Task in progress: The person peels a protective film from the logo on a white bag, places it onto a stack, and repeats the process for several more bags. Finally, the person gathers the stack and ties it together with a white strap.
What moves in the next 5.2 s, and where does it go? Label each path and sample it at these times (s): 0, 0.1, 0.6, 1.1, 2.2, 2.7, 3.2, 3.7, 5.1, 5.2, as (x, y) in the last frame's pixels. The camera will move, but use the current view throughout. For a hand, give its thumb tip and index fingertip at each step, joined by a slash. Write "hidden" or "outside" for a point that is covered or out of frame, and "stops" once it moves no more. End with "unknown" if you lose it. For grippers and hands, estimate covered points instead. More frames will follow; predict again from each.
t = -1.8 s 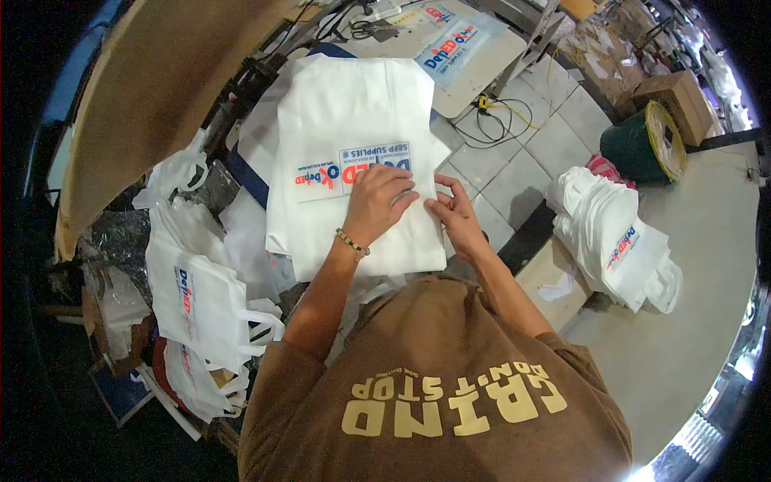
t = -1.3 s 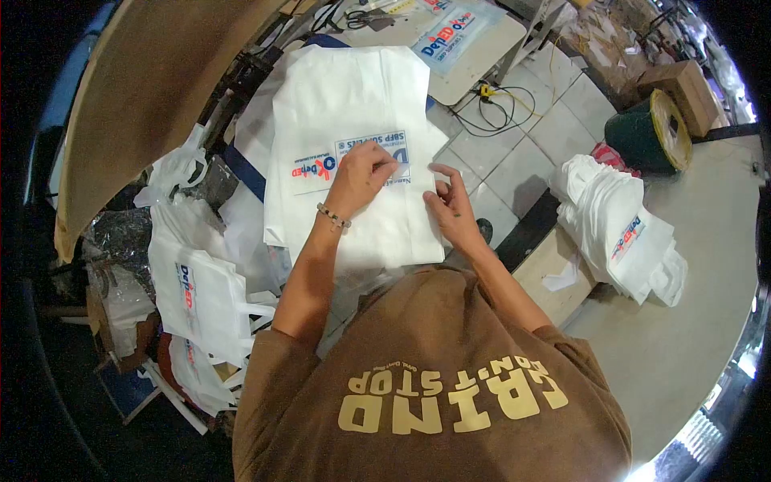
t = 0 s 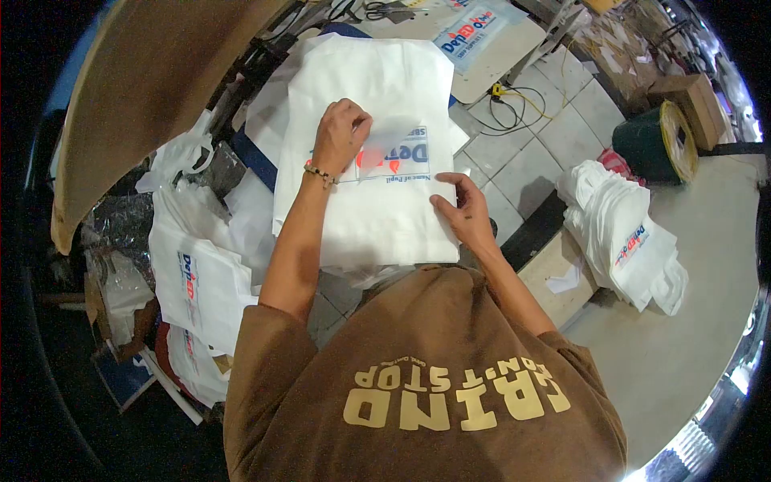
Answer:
white tote bag with logo: (372, 149) (372, 149) (372, 149) (372, 149) (372, 149) (371, 145) (365, 150) (203, 272) stops
translucent protective film: (371, 149) (370, 149) (366, 141) (361, 133) (359, 137) (366, 157) (357, 163) (199, 267) stops
left hand: (367, 118)/(364, 119) (364, 115)/(361, 116) (352, 105)/(349, 104) (338, 95)/(335, 94) (333, 95)/(331, 93) (315, 142)/(295, 122) (283, 139)/(272, 145) (160, 306)/(159, 311) (329, 171)/(328, 168) (337, 177)/(337, 174)
right hand: (434, 197)/(439, 176) (434, 196)/(439, 177) (434, 196)/(439, 176) (434, 196)/(441, 176) (435, 195)/(442, 176) (442, 185)/(456, 161) (440, 171)/(453, 163) (444, 165)/(450, 161) (438, 189)/(450, 168) (437, 188)/(450, 168)

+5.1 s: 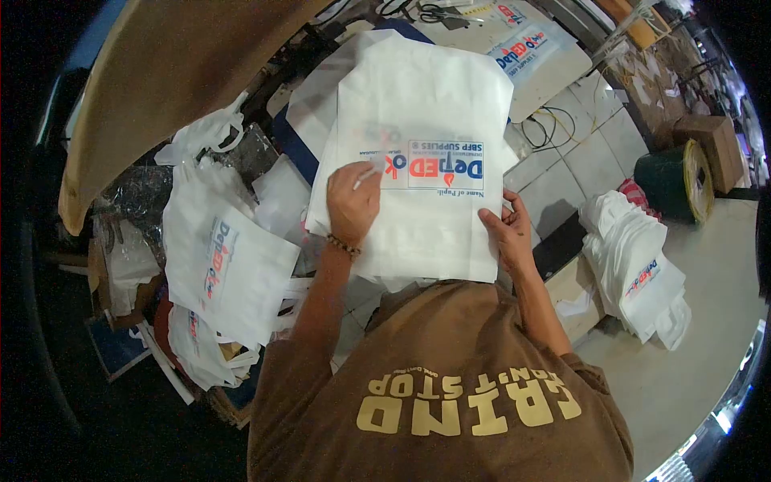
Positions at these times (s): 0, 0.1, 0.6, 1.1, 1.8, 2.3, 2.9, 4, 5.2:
white tote bag with logo: (420, 163) (420, 163) (420, 163) (420, 163) (421, 159) (423, 162) (593, 190) (644, 274) (633, 272)
translucent protective film: (422, 166) (423, 168) (428, 168) (436, 175) (448, 201) (496, 333) hidden hidden hidden
left hand: (376, 175)/(376, 172) (384, 183)/(384, 180) (409, 208)/(409, 207) (420, 226)/(420, 228) (442, 262)/(443, 262) (446, 350)/(443, 347) (359, 332)/(362, 312) (629, 280)/(637, 266) (637, 220)/(637, 216)
right hand: (482, 208)/(494, 189) (482, 208)/(494, 189) (483, 207)/(494, 189) (483, 208)/(493, 189) (485, 207)/(495, 187) (485, 205)/(497, 192) (654, 231)/(654, 222) (634, 283)/(647, 285) (572, 326)/(572, 329)

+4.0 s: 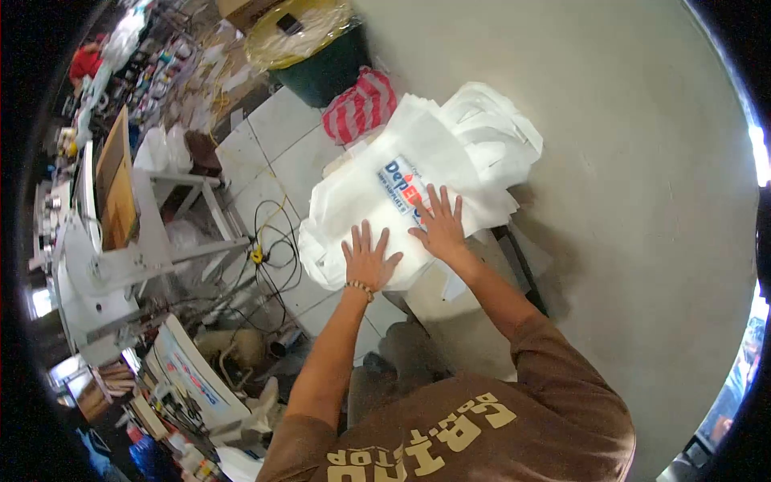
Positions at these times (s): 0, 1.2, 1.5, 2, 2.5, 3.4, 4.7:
white strap: hidden (359, 158) (357, 145) (365, 135) (456, 268) (416, 204) (420, 191)
left hand: (400, 254)/(385, 227) (348, 156)/(346, 147) (348, 133)/(344, 129) (362, 117)/(357, 111) (386, 147)/(379, 144) (416, 208)/(417, 199) (402, 173)/(398, 172)
right hand: (412, 227)/(418, 194) (481, 275)/(486, 273) (486, 284)/(489, 291) (522, 281)/(515, 288) (479, 246)/(471, 243) (431, 189)/(413, 191) (433, 215)/(438, 213)

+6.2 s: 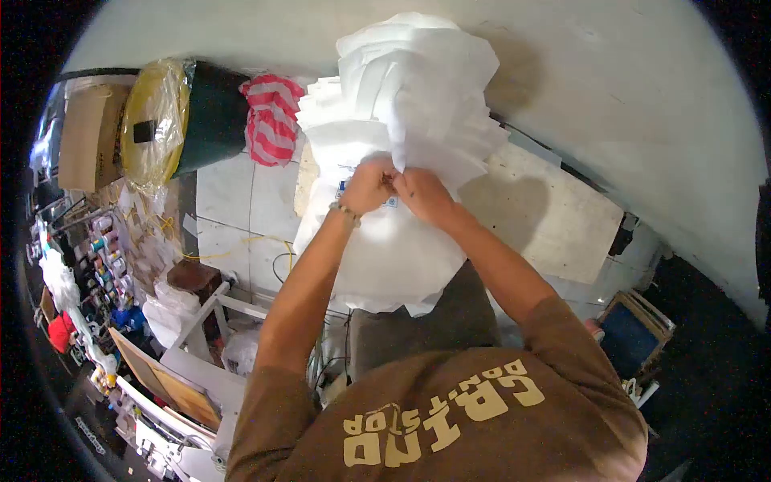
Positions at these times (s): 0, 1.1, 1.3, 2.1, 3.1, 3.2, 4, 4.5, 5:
white strap: (396, 165) (383, 178) (383, 179) (386, 181) (400, 180) (400, 179) (405, 188) stops
left hand: (397, 186)/(398, 175) (378, 180)/(378, 173) (378, 181)/(378, 174) (376, 187)/(373, 186) (398, 183)/(401, 174) (400, 183)/(401, 175) (408, 172)/(397, 180) (412, 167)/(401, 174) (373, 162)/(367, 156)
right hand: (393, 174)/(406, 185) (394, 182)/(402, 151) (397, 175)/(406, 160) (400, 176)/(405, 171) (407, 182)/(417, 172) (410, 181)/(416, 172) (403, 194)/(410, 193) (402, 202)/(410, 204) (416, 209)/(426, 198)

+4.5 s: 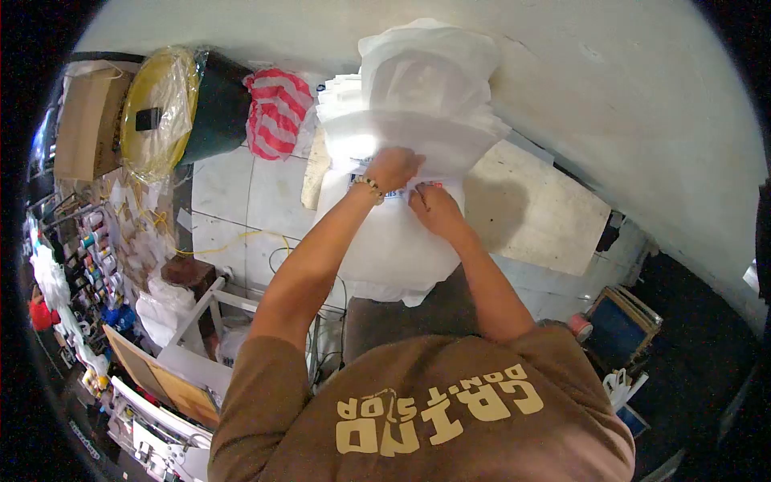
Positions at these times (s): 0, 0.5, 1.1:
white tote bag with logo: (401, 196) (402, 191) (384, 199)
stack of white tote bags: (406, 171) (408, 172) (390, 181)
white strap: (413, 183) (416, 183) (372, 167)
left hand: (421, 160)/(410, 166) (388, 153)/(382, 147) (320, 322)/(321, 318)
right hand: (412, 192)/(418, 194) (424, 198)/(433, 189) (384, 176)/(393, 167)

